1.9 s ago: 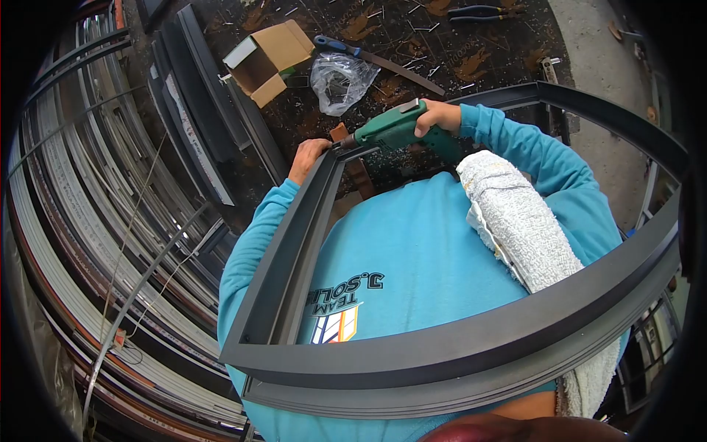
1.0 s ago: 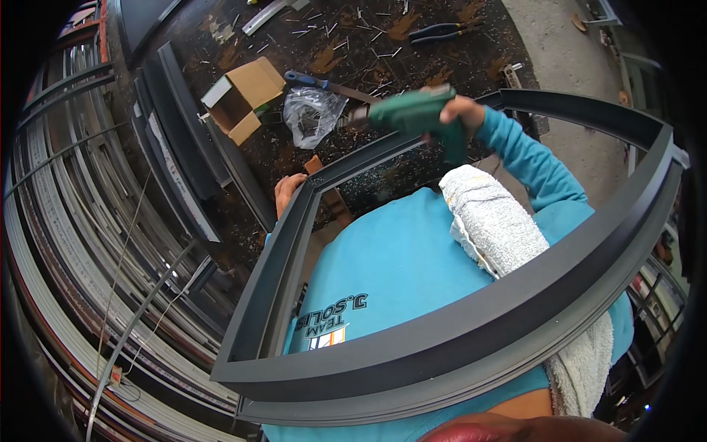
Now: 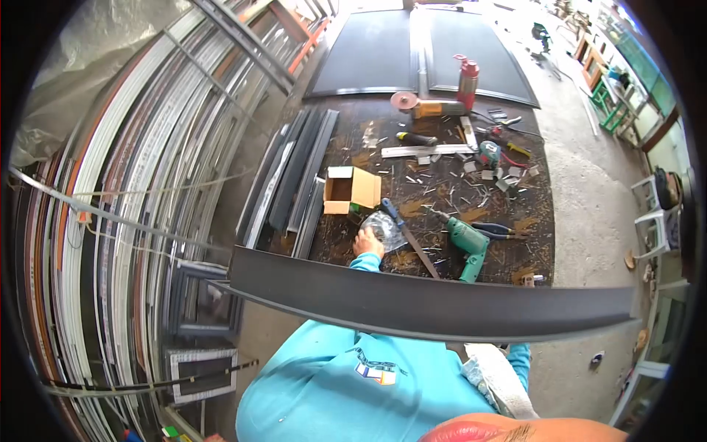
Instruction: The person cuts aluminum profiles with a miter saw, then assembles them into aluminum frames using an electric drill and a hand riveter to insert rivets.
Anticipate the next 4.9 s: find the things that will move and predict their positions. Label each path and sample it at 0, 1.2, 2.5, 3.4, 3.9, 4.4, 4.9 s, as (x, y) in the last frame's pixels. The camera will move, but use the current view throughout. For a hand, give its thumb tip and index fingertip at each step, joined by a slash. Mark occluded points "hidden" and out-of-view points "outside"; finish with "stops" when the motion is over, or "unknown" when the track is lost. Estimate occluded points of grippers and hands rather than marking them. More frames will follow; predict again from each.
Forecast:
dark gray aluminum frame: (425, 306) (425, 306) (414, 311) (369, 293) (349, 206) (344, 197) (341, 196)
hand riveter: hidden (471, 391) hidden hidden (355, 317) (352, 313) (350, 313)
left hand: (374, 237)/(372, 230) (457, 353)/(457, 355) (417, 285)/(423, 280) (345, 286)/(345, 266) (345, 286)/(348, 271) stops
right hand: (516, 305)/(521, 301) (474, 392)/(473, 381) (439, 329)/(438, 318) (355, 295)/(360, 297) (351, 298)/(354, 301) (366, 303)/(342, 305) (342, 327)/(330, 327)

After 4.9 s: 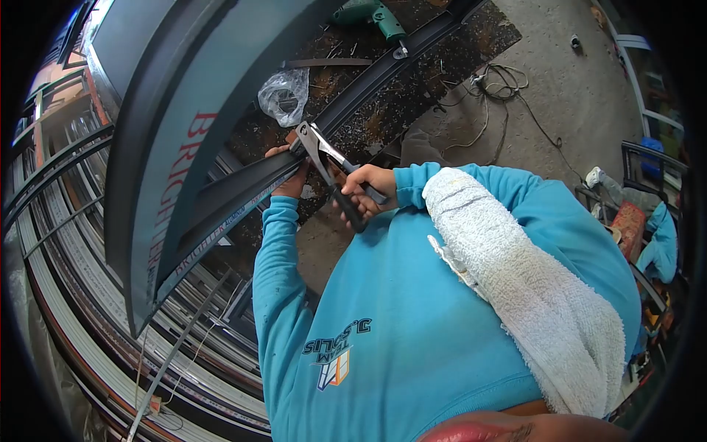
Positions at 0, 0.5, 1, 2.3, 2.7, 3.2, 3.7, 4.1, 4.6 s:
dark gray aluminum frame: (193, 105) (185, 103) (203, 115) (180, 106) (329, 104) (469, 205) (492, 260) (490, 283) (481, 293)
green electric drill: (368, 13) (368, 13) (368, 13) (368, 13) (355, 4) outside outside (308, 71) (305, 76)
hand riveter: (334, 171) (337, 158) (335, 161) (519, 97) hidden hidden hidden hidden hidden
right hand: (343, 191)/(336, 205) (371, 186)/(365, 197) (406, 157)/(390, 175) (560, 125)/(557, 118) (484, 48)/(487, 40) (366, 11)/(376, 7) (390, 32)/(355, 38) (370, 98)/(333, 97) (372, 101)/(335, 99)

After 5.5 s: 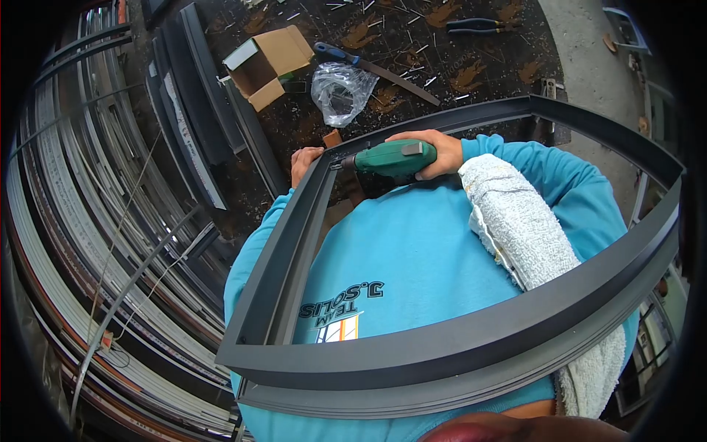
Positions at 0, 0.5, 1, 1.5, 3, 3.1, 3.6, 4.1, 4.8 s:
dark gray aluminum frame: (442, 354) (449, 352) (473, 331) (492, 296) (490, 90) stops
green electric drill: (395, 158) (395, 157) (398, 161) (448, 101) hidden (473, 90) (460, 87) stops
hand riveter: hidden hidden hidden hidden hidden hidden hidden (552, 116) (501, 248)
left hand: (327, 163)/(321, 153) (328, 164)/(323, 154) (329, 162)/(324, 154) (333, 168)/(318, 154) (331, 86)/(319, 78) (346, 91)/(337, 91) (364, 121)/(369, 130) (346, 112)/(360, 112) (488, 245)/(489, 239)
right hand: (424, 177)/(389, 145) (423, 175)/(388, 144) (426, 178)/(390, 145) (468, 114)/(431, 94) (469, 84)/(473, 69) (471, 87)/(475, 72) (525, 139)/(527, 133) (545, 134)/(549, 131) (484, 257)/(491, 245)

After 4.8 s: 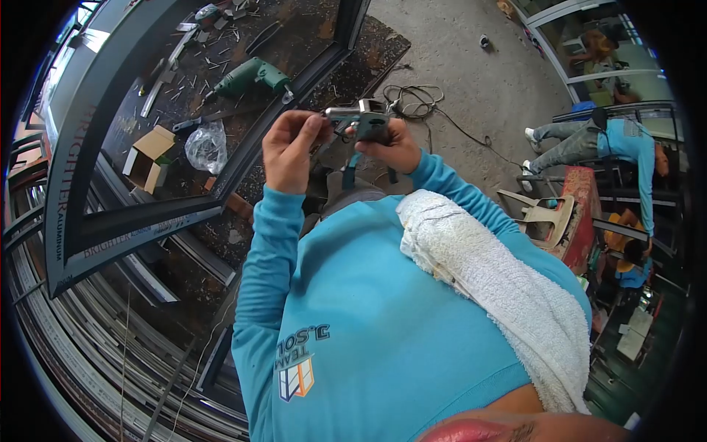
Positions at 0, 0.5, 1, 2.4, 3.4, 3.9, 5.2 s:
dark gray aluminum frame: (88, 110) (88, 110) (88, 110) (147, 98) (129, 121) (117, 143) (91, 150)
hand riveter: (365, 127) (301, 197) (288, 197) (247, 194) (239, 195) (237, 195) (392, 101)
small metal rivet: (323, 114) (258, 221) hidden hidden hidden hidden hidden
left hand: (315, 120)/(318, 118) (257, 221)/(256, 219) (233, 223)/(250, 223) (225, 197)/(203, 186) (224, 200)/(207, 190) stops
right hand: (359, 152)/(352, 134) (314, 208)/(297, 197) (290, 208)/(273, 204) (228, 196)/(240, 195) (227, 187)/(238, 204) (253, 233)/(258, 239) (444, 86)/(439, 86)

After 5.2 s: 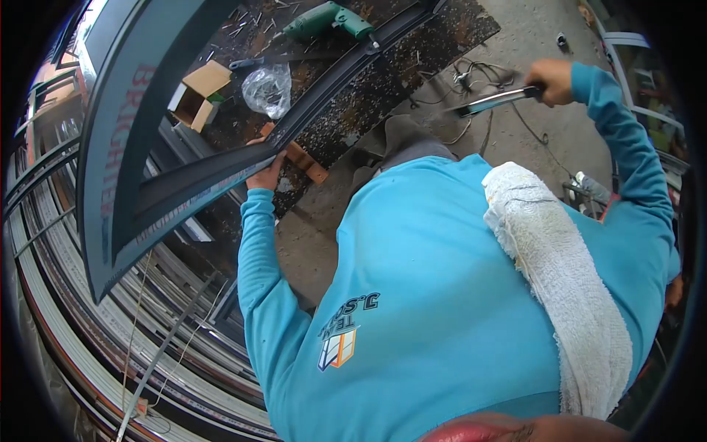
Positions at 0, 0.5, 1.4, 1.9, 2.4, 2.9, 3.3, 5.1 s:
dark gray aluminum frame: (133, 94) (341, 74) outside (176, 67) outside (323, 33) (280, 98) hidden
green electric drill: (325, 19) (338, 21) (360, 24) (324, 144) (318, 135) (376, 110) (476, 55) hidden
hand riveter: (495, 101) hidden hidden hidden hidden hidden outside outside
right hand: (541, 97)/(535, 95) outside (353, 33)/(348, 18) (346, 154)/(333, 125) (338, 147)/(330, 114) (403, 119)/(376, 85) (507, 71)/(493, 38) unknown

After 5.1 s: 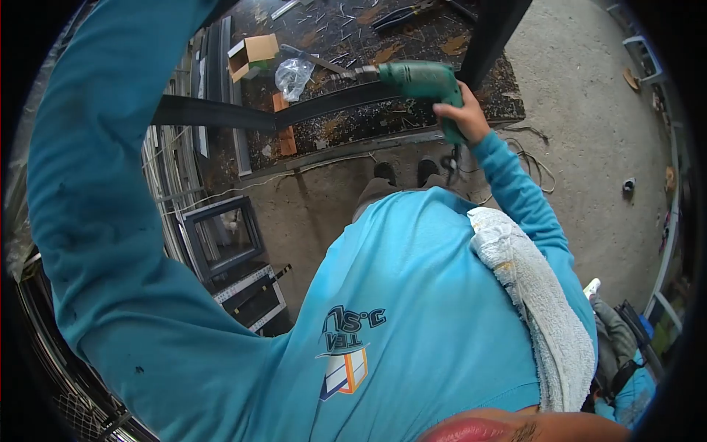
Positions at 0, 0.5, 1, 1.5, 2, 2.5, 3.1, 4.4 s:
dark gray aluminum frame: hidden hidden (237, 127) (198, 75) (216, 74) (208, 92) (249, 52) (183, 106)

